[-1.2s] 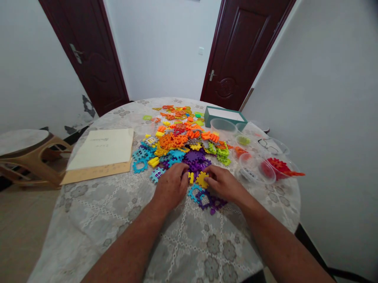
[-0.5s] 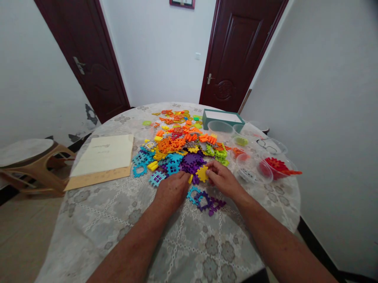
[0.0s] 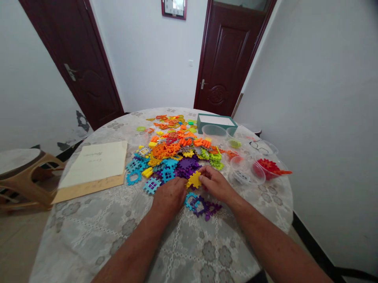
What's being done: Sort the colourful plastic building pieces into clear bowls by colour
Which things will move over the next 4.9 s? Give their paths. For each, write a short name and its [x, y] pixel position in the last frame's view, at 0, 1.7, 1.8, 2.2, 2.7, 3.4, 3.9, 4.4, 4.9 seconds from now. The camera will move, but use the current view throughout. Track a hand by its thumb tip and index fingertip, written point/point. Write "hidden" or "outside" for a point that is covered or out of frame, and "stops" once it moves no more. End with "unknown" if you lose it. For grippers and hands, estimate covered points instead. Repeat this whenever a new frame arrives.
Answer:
yellow gear piece: [194, 180] [213, 131] [214, 130] [214, 136] [213, 142] stops
bunch of flat purple pieces: [200, 207] [200, 207] [200, 207] [200, 207] [204, 208] [191, 183] [189, 178] [176, 178] [176, 176]
left hand: [184, 187]/[186, 186] [179, 178]/[182, 177] [179, 179]/[182, 178] [191, 210]/[198, 198] [194, 211]/[198, 202] [185, 189]/[187, 180] [189, 183]/[188, 179] [178, 175]/[175, 173] [178, 178]/[177, 174]
right hand: [200, 179]/[198, 176] [215, 135]/[214, 133] [216, 133]/[215, 131] [209, 170]/[209, 167] [217, 217]/[216, 208] [195, 190]/[190, 184] [190, 180]/[189, 178] [208, 182]/[207, 175] [205, 184]/[208, 178]

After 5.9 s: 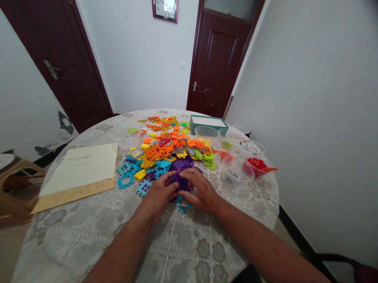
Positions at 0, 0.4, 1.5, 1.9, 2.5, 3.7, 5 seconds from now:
bunch of flat purple pieces: [179, 182] [173, 176] [176, 179] [181, 185] [158, 173] [172, 175] [196, 123]
purple lattice piece: hidden hidden [195, 174] [186, 186] hidden hidden hidden
large purple gear: [182, 164] [182, 164] [182, 164] [182, 164] [180, 167] [174, 174] hidden
left hand: [182, 182]/[180, 171] [173, 179]/[172, 168] [179, 186]/[178, 170] [183, 193]/[185, 175] [161, 176]/[155, 164] [172, 179]/[170, 165] [167, 177]/[170, 172]
right hand: [183, 191]/[180, 175] [201, 178]/[194, 171] [199, 173]/[200, 170] [187, 186]/[187, 182] [187, 174]/[182, 163] [176, 175]/[177, 173] [201, 113]/[202, 114]

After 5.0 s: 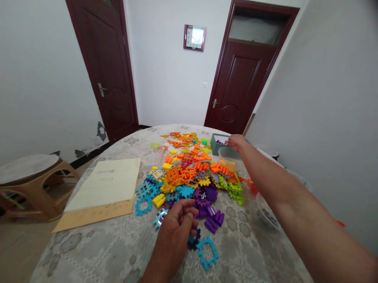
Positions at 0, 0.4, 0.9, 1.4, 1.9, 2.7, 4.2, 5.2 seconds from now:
purple ridged connector: [219, 218] [219, 218] [219, 218] [219, 218] [218, 221] [221, 226] [225, 139] hidden
bunch of lime green pieces: [234, 191] [234, 191] [234, 191] [234, 191] [234, 191] [234, 191] [234, 191] [226, 182]
left hand: [193, 213]/[195, 205] [192, 212]/[195, 205] [199, 218]/[205, 214] [201, 223]/[207, 219] [201, 222]/[206, 218] [202, 224]/[207, 220] [196, 214]/[200, 218] [198, 215]/[201, 215]
right hand: [227, 133]/[228, 134] [225, 157]/[222, 155] [223, 220]/[217, 210] [222, 211]/[217, 205] [219, 216]/[212, 204] [220, 231]/[213, 220] [222, 135]/[223, 136] [228, 196]/[231, 179]

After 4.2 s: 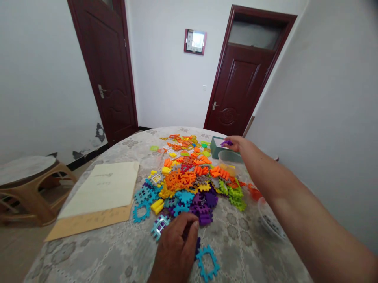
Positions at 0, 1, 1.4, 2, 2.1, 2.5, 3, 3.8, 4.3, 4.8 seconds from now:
bunch of lime green pieces: [235, 196] [226, 186] [225, 185] [214, 204] [210, 209] [210, 207] [220, 199] [216, 219] [202, 219] [200, 216]
left hand: [197, 223]/[200, 226] [199, 224]/[202, 224] [201, 225]/[203, 224] [201, 227]/[204, 226] [201, 227]/[204, 225] [201, 229]/[203, 221] [198, 227]/[201, 219] [209, 233]/[208, 215] [201, 218]/[194, 222] [202, 223]/[198, 210]
right hand: [222, 139]/[223, 140] [229, 202]/[232, 184] [231, 197]/[235, 186] [224, 215]/[223, 202] [221, 220]/[219, 205] [220, 213]/[216, 202] [232, 217]/[227, 190] [224, 222]/[221, 208] [229, 214]/[226, 203] unknown

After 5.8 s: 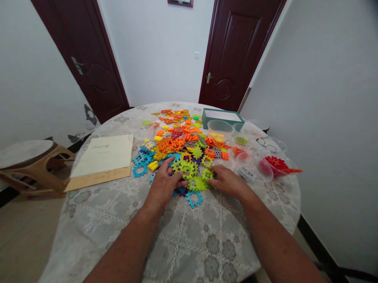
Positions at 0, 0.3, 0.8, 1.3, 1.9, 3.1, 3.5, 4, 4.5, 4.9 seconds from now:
bunch of lime green pieces: [184, 167] [184, 168] [186, 168] [192, 173] [231, 148] [234, 133] stops
left hand: [184, 171]/[176, 157] [185, 171]/[177, 158] [190, 173]/[180, 156] [195, 181]/[192, 161] [181, 165]/[178, 160] [149, 170]/[150, 162] [163, 174]/[159, 164] [177, 182]/[171, 169] [186, 189]/[186, 173] [180, 178]/[181, 167]
right hand: [209, 180]/[208, 173] [210, 175]/[212, 173] [200, 172]/[205, 175] [195, 178]/[194, 168] [231, 147]/[232, 149] [207, 161]/[202, 156] [184, 200]/[177, 181] [193, 188]/[188, 168] [196, 177]/[198, 156] [196, 171]/[200, 153]

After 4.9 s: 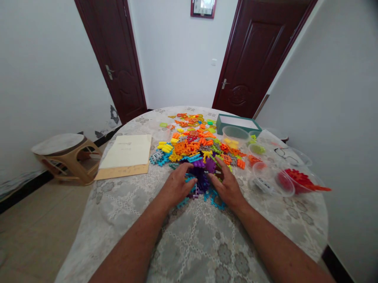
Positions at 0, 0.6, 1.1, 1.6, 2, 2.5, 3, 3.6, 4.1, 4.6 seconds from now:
mixed bunch of blue, purple and green pieces: [202, 178] [206, 185] [204, 190] [208, 192] [208, 193] [205, 192] stops
purple ridged connector: [199, 164] [196, 177] [204, 183] [204, 186] [201, 182] [193, 175] [192, 172] [191, 170] [193, 169] [202, 177]
left hand: [195, 180]/[196, 169] [194, 184]/[199, 172] [196, 187]/[200, 176] [205, 196]/[206, 181] [201, 191]/[203, 178] [192, 182]/[195, 170] [191, 178]/[195, 166] [190, 177]/[194, 163] [191, 177]/[193, 163] [198, 182]/[203, 169]
right hand: [211, 175]/[215, 157] [220, 170]/[218, 162] [211, 187]/[208, 177] [216, 201]/[213, 191] [216, 194]/[218, 193] [218, 177]/[219, 176] [218, 180]/[218, 175] [219, 179]/[215, 171] [219, 175]/[221, 177] [211, 183]/[214, 182]

